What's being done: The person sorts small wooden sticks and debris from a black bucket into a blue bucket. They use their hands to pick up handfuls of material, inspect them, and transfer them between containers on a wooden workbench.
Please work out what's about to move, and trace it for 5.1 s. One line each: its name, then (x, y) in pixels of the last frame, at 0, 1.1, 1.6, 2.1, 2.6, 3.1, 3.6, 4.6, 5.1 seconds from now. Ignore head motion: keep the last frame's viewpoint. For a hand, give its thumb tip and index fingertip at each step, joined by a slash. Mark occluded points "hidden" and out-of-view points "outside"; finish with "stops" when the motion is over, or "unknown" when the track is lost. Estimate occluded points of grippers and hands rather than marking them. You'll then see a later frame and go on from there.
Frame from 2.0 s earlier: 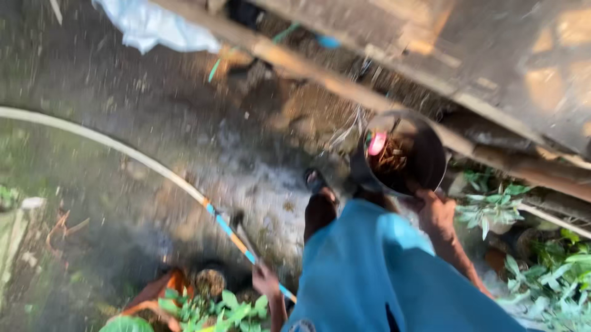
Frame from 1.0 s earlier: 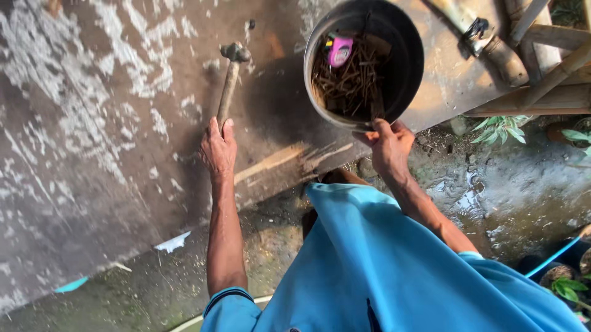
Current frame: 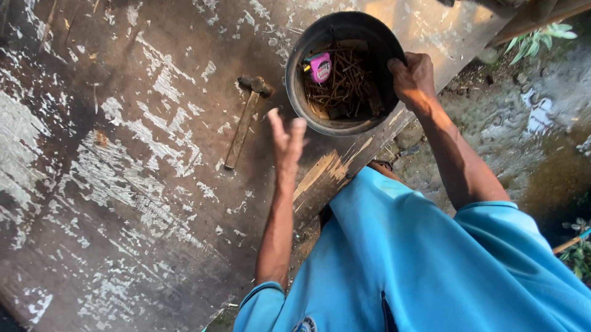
black bucket: (345, 74) (377, 58) (374, 59) (374, 55) (373, 53) (382, 52) (375, 49) (364, 32) (349, 24)
pink and teal tape measure: (319, 67) hidden (384, 56) (362, 58) stops
left hand: (298, 123)/(269, 113) (312, 97)/(315, 54) (307, 93)/(309, 47) (309, 94)/(312, 50) (304, 88)/(307, 40) (317, 86)/(326, 40) (325, 92)/(333, 43) (337, 60)/(343, 15) (345, 31)/outside
right hand: (393, 64)/(392, 73) (348, 69)/(338, 26) (353, 88)/(334, 73) (336, 64)/(336, 57) (345, 93)/(328, 82) (361, 81)/(348, 73) (347, 40)/(351, 35) (340, 18)/(344, 10) (332, 5)/outside

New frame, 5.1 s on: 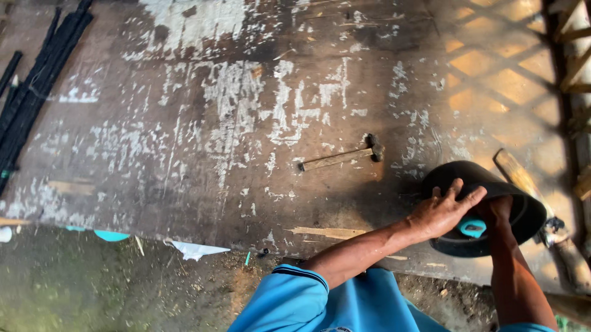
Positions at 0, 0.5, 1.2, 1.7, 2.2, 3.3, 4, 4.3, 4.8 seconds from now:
black bucket: (482, 208) (473, 194) (476, 218) (475, 219) (471, 209) (458, 189) stops
handful of rusty nails: hidden hidden hidden hidden hidden (453, 187) (459, 195) (459, 194) (449, 200)
left hand: (467, 206)/(491, 187) (465, 198)/(478, 175) (451, 223)/(471, 201) (442, 218)/(465, 188) (420, 192)/(436, 159) (414, 162)/(447, 158) (426, 167)/(460, 163) (425, 168)/(457, 162) (420, 170)/(452, 165)
right hand: (466, 182)/(482, 181) (455, 168)/(469, 163) (450, 186)/(460, 180) (443, 181)/(450, 174) (471, 181)/(469, 184) (485, 183)/(471, 185) (503, 191)/(499, 195) (504, 191)/(498, 196) (484, 186)/(475, 192)

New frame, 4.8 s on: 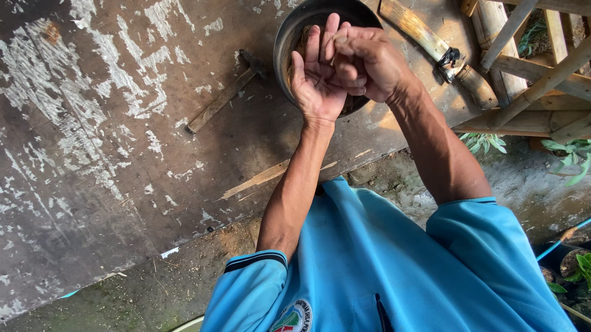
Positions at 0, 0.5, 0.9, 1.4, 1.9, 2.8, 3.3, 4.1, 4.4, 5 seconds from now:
handful of rusty nails: (327, 74) (327, 71) (318, 73) (312, 63) (323, 69) (326, 69) (329, 71) hidden hidden hidden
left hand: (290, 53)/(316, 28) (288, 50)/(310, 21) (283, 46)/(307, 15) (279, 36)/(303, 4) (286, 40)/(310, 10) (276, 45)/(319, 8) (278, 50)/(325, 14) (308, 30)/outside (350, 23)/(333, 6) (269, 188)/(278, 178)
right hand: (347, 38)/(340, 51) (400, 10)/(394, 21) (359, 59)/(356, 42) (351, 45)/(350, 38) (339, 68)/(335, 60) (331, 69)/(330, 58) (341, 61)/(342, 57) (353, 48)/(354, 48) outside (268, 191)/(265, 190)

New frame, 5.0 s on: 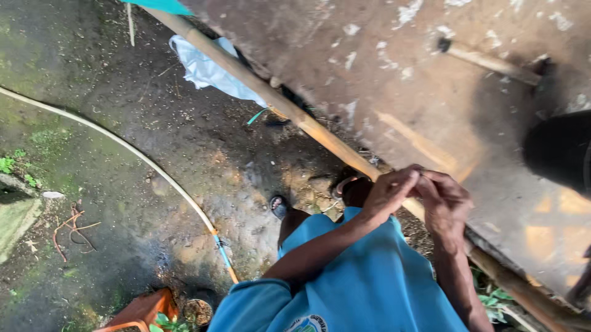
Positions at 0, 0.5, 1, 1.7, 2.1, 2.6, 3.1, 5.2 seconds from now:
small blue bucket: hidden (363, 115) (363, 115) (363, 115) (363, 115) (360, 133) (336, 180) (587, 258)
left hand: (412, 177)/(421, 179) (286, 218)/(295, 215) (271, 225)/(275, 221) (242, 228)/(250, 237) (267, 206)/(276, 217) (270, 208)/(280, 217) (250, 219)/(254, 227) (287, 143)/(292, 160)
right hand: (423, 181)/(421, 177) (297, 223)/(301, 219) (284, 248)/(285, 231) (339, 205)/(341, 202) (383, 125)/(385, 136) (371, 137)/(369, 140) (341, 204)/(340, 202) (562, 237)/(578, 229)

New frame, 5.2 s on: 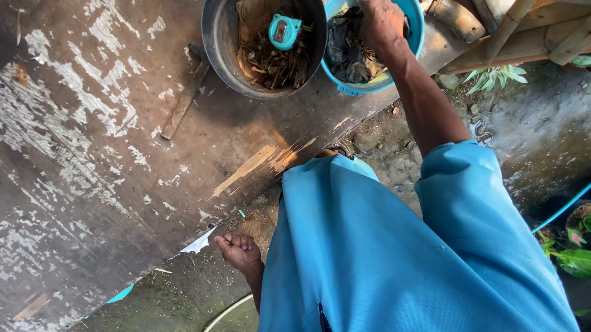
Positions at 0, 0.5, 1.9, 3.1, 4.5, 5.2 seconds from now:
small black rubber piece: hidden (366, 23) (256, 127) (269, 120) (271, 118) (270, 124)
left hand: (213, 241)/(229, 240) (223, 208)/(237, 210) (205, 156)/(223, 120) (222, 204)/(235, 205) (223, 225)/(234, 225) (213, 226)/(225, 227)
right hand: (365, 9)/outside (360, 35)/(366, 25) (257, 135)/(254, 131) (277, 112)/(278, 108) (284, 111)/(280, 108) (283, 125)/(277, 121)

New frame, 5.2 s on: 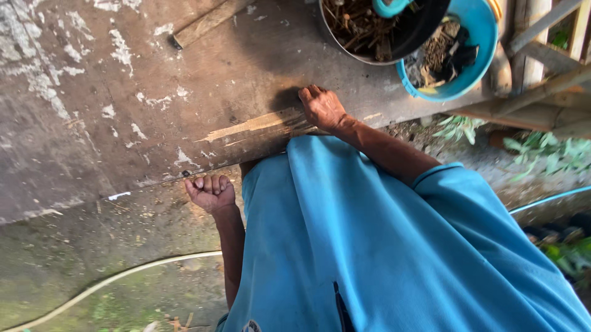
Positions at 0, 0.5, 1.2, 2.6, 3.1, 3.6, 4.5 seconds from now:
black bucket: (384, 20) (384, 20) (384, 20) (384, 20) (384, 20) (354, 33) (340, 24)
handful of rusty nails: hidden hidden (296, 99) hidden (390, 83) hidden hidden
left hand: (179, 179)/(197, 185) (169, 170)/(188, 176) (238, 94)/(290, 66) (212, 157)/(230, 151) (386, 51)/(397, 62) outside (190, 169)/(190, 161)
right hand: (305, 100)/(302, 93) (324, 131)/(327, 125) (347, 115)/(348, 109) (387, 112)/(387, 102) (433, 140)/(430, 135) (449, 115)/(445, 116) (430, 75)/(439, 71)

